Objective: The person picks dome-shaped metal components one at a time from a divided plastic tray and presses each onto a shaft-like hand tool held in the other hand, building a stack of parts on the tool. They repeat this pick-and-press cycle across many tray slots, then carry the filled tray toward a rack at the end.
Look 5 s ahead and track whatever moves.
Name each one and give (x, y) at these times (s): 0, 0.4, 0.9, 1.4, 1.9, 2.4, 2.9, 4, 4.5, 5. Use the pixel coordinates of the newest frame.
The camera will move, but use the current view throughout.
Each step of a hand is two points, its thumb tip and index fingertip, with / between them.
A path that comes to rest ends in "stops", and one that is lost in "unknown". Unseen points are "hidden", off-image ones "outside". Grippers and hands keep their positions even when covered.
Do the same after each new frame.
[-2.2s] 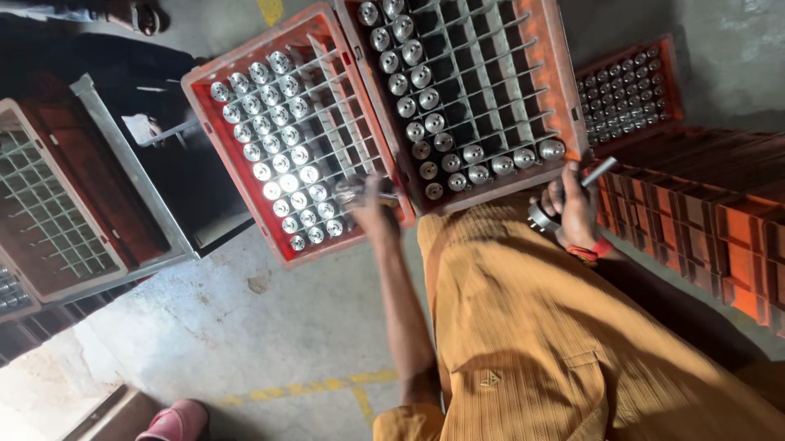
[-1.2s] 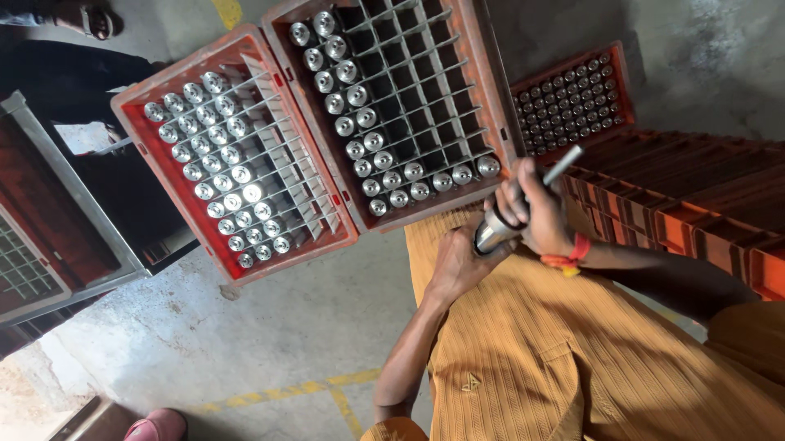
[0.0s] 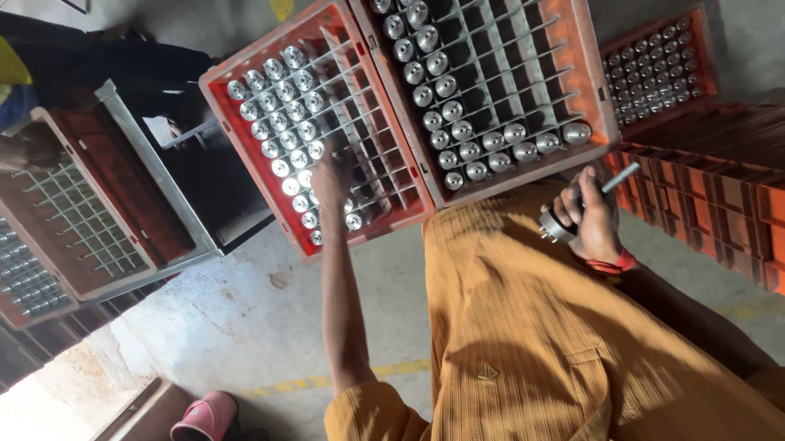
metal shaft tool with pinned head: (585, 203) (576, 202) (591, 181) (625, 150) (657, 164) (740, 87) (712, 131) (626, 179) (616, 139) (647, 122)
domed steel cylinder: (314, 102) (308, 95) (391, 181) (548, 204) (583, 212) (533, 162) (539, 113) stops
domed steel cylinder: (304, 80) (304, 80) (304, 80) (304, 80) (304, 80) (304, 80) (304, 80) (339, 157) (542, 186) (593, 177)
left hand: (349, 152)/(338, 142) (325, 86)/(300, 83) (380, 168)/(380, 155) (570, 221)/(563, 202) (610, 243)/(609, 221) (557, 168)/(530, 147) (515, 167)/(512, 151) (325, 151)/(312, 138) (570, 189)/(543, 166) (618, 186)/(597, 151)
right hand: (590, 170)/(576, 195) (580, 169)/(566, 194) (596, 144)/(584, 173) (626, 111)/(606, 157) (654, 149)/(635, 185) outside/(732, 88) (735, 87)/(698, 129) (633, 143)/(617, 172) (628, 100)/(606, 138) (654, 148)/(621, 124)

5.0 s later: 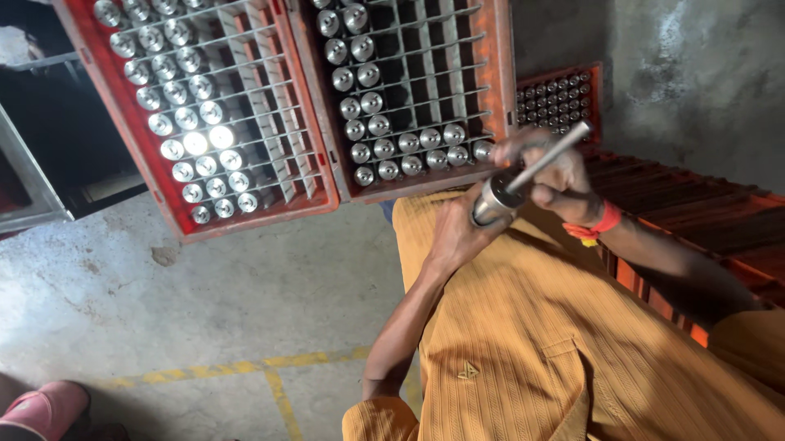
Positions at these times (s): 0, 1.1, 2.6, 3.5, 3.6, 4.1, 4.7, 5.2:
metal shaft tool with pinned head: (535, 167) (584, 156) (479, 152) (530, 131) (523, 137) (473, 151) (460, 155) (480, 167)
domed steel cylinder: (488, 207) (479, 127) stops
domed steel cylinder: outside outside (415, 188) (396, 129) (403, 118) stops
domed steel cylinder: (238, 181) (238, 181) (238, 181) (238, 181) (238, 181) (240, 183) (345, 179) (429, 187)
left hand: (508, 219)/(496, 183) (353, 130)/(347, 114) (431, 197)/(419, 184) (399, 154)/(401, 127) (392, 166)/(390, 154) (261, 180)/(236, 179) (371, 167)/(354, 172) (441, 196)/(432, 174)
right hand: (536, 192)/(514, 164) (544, 183)/(553, 143) (438, 192)/(441, 148) (493, 157)/(501, 133) (486, 165)/(494, 142) (444, 179)/(448, 157) (434, 192)/(436, 163) (452, 204)/(454, 169)

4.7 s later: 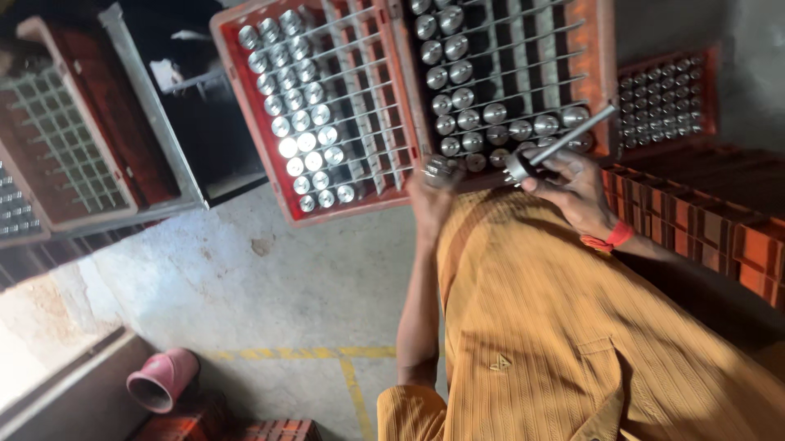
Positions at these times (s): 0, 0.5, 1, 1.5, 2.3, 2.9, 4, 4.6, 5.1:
metal shaft tool with pinned head: (554, 146) (577, 156) (671, 101) (624, 135) (561, 146) (601, 149) (633, 130) (579, 142) (556, 129)
domed steel cylinder: (438, 172) (522, 177) (508, 129) (519, 103) stops
domed steel cylinder: (346, 194) (346, 194) (346, 194) (346, 194) (297, 191) (547, 172) (546, 95) stops
domed steel cylinder: (320, 180) (320, 180) (320, 180) (320, 180) (320, 180) (320, 180) (323, 178) (291, 203) (483, 175)
left hand: (460, 161)/(444, 166) (532, 188)/(522, 166) (511, 141)/(499, 110) (389, 179)/(381, 169) (305, 187)/(294, 175) (559, 189)/(546, 160) (332, 192)/(312, 174) (324, 197)/(298, 191) (496, 183)/(486, 166)
right hand: (525, 184)/(527, 155) (545, 195)/(548, 160) (614, 130)/(628, 106) (580, 162)/(587, 139) (530, 181)/(530, 161) (569, 185)/(573, 153) (592, 159)/(598, 134) (548, 177)/(549, 156) (530, 176)/(527, 145)

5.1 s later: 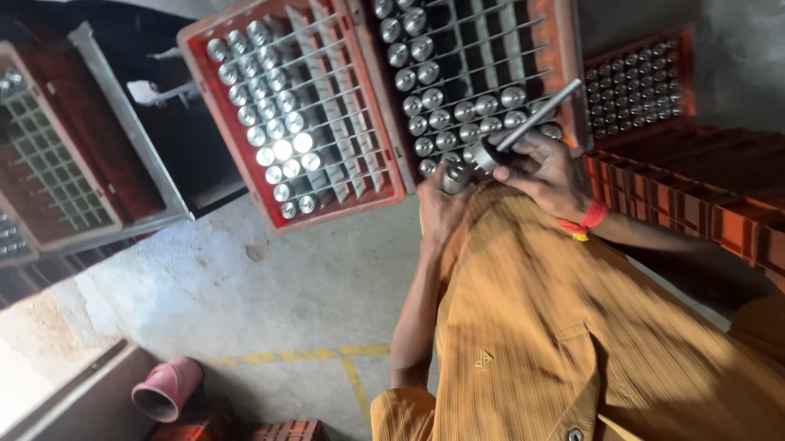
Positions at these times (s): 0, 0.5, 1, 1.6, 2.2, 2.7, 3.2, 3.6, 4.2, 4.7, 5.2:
metal shaft tool with pinned head: (522, 129) (571, 121) (645, 100) (566, 117) (553, 128) (563, 135) (619, 117) (620, 121) (562, 139) (562, 140) (540, 139)
domed steel cylinder: (455, 178) (519, 164) (537, 87) stops
domed steel cylinder: (307, 203) (307, 203) (307, 203) (306, 203) (290, 211) (514, 169) (487, 151) (448, 99) (452, 90) stops
domed steel cylinder: (288, 209) (288, 209) (288, 209) (288, 209) (288, 209) (288, 209) (288, 209) (288, 209) (289, 208) (251, 224) (485, 177)
left hand: (471, 184)/(461, 167) (536, 181)/(525, 150) (489, 151)/(494, 131) (315, 197)/(297, 198) (302, 210)/(281, 197) (529, 187)/(511, 171) (496, 162)/(475, 132) (439, 137)/(440, 122) (295, 206)/(281, 203) (239, 245)/(239, 213) (508, 190)/(488, 177)
right hand: (500, 176)/(496, 146) (551, 158)/(549, 129) (598, 126)/(606, 108) (531, 150)/(534, 129) (524, 161)/(526, 141) (534, 175)/(532, 147) (573, 151)/(581, 124) (572, 149)/(581, 125) (529, 170)/(532, 148) (528, 172)/(529, 148) (510, 179)/(510, 149)

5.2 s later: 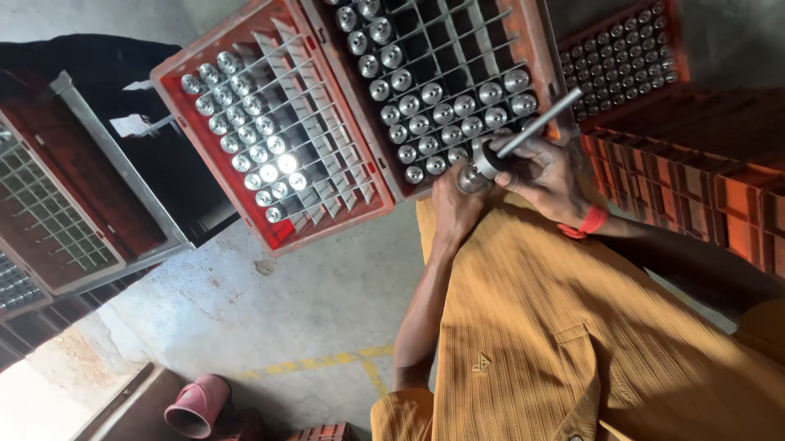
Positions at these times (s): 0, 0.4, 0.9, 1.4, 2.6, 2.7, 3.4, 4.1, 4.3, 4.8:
metal shaft tool with pinned head: (525, 134) (545, 132) (609, 95) (562, 132) (532, 134) (546, 137) (597, 145) (660, 98) (617, 130) (566, 144)
domed steel cylinder: (472, 179) (502, 171) (459, 84) (456, 78) stops
domed steel cylinder: (273, 213) (273, 213) (273, 213) (273, 213) (399, 182) (463, 192) (541, 177) (478, 70) (482, 64) (482, 64)
left hand: (500, 187)/(479, 176) (517, 191)/(504, 162) (445, 127)/(447, 102) (303, 218)/(280, 210) (415, 177)/(410, 176) (485, 201)/(473, 182) (548, 197)/(542, 164) (471, 120)/(473, 98) (427, 177)/(426, 167) (316, 179)/(291, 166)
right hand: (499, 178)/(495, 147) (523, 174)/(519, 148) (562, 128)/(569, 104) (533, 165)/(532, 144) (512, 171)/(511, 145) (523, 181)/(520, 151) (562, 190)/(561, 159) (619, 133)/(623, 107) (582, 163)/(585, 137) (539, 177)/(538, 152)

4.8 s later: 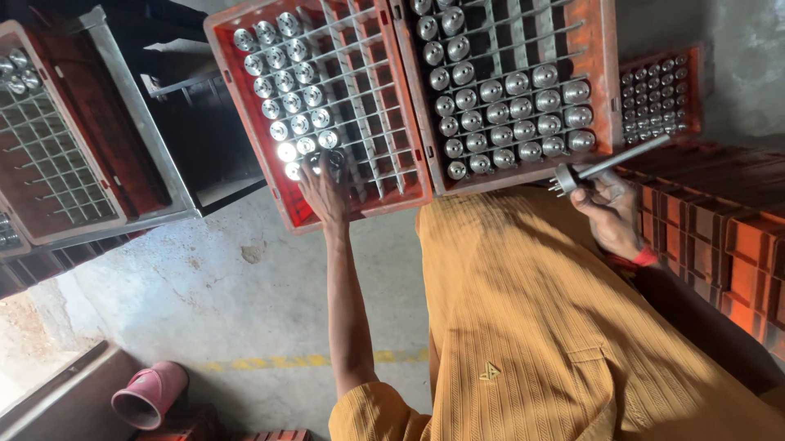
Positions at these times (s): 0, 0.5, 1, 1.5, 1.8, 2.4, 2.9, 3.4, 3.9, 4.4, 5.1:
metal shaft tool with pinned head: (606, 164) (600, 168) (591, 152) (627, 142) (764, 100) (625, 157) (571, 156) (582, 152) (601, 161) (623, 150) (741, 75)
domed steel cylinder: (334, 160) (320, 209) (531, 193) (558, 189) (534, 101) (566, 72) stops
domed steel cylinder: (314, 164) (314, 164) (314, 164) (314, 164) (314, 164) (314, 164) (317, 161) (356, 206) (538, 196) (565, 187) (471, 142)
left hand: (345, 164)/(323, 146) (316, 227)/(290, 200) (544, 202)/(520, 188) (573, 202)/(553, 175) (546, 107)/(519, 75) (415, 184)/(415, 178) (325, 161)/(311, 148) (360, 193)/(353, 188) (549, 206)/(539, 180) (575, 202)/(560, 181) (487, 142)/(453, 118)
right hand: (574, 193)/(575, 169) (573, 193)/(575, 173) (563, 195)/(558, 165) (598, 178)/(596, 151) (699, 128)/(718, 99) (590, 186)/(593, 163) (544, 187)/(544, 166) (553, 184)/(553, 161) (573, 205)/(568, 173) (594, 192)/(591, 162) (686, 116)/(703, 81)

